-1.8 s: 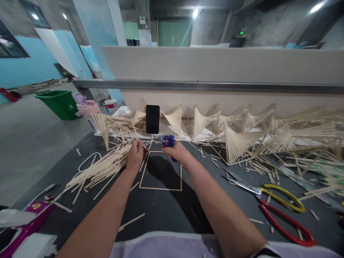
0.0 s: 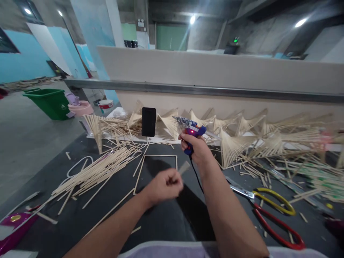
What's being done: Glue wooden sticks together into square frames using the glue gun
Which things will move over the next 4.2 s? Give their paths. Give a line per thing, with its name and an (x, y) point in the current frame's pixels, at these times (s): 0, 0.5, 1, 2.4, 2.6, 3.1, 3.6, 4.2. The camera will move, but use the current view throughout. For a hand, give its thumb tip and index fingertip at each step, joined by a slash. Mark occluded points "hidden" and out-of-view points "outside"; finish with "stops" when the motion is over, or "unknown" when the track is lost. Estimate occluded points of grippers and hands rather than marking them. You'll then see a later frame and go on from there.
blue hot glue gun: (190, 133) (179, 140) (182, 138) (161, 156) stops
thin wooden stick: (181, 172) (154, 149) (189, 197) (133, 144) (133, 145) (134, 146) (134, 147) (138, 147)
left hand: (182, 187)/(178, 185) (165, 157)/(164, 153) (188, 204)/(183, 209) (140, 149)/(143, 148) (140, 149)/(142, 148) (140, 150)/(143, 148) (139, 149)/(142, 148) (142, 150)/(144, 148)
right hand: (182, 135)/(184, 135) (170, 144)/(167, 141) (174, 137)/(172, 138) (156, 161)/(159, 166) stops

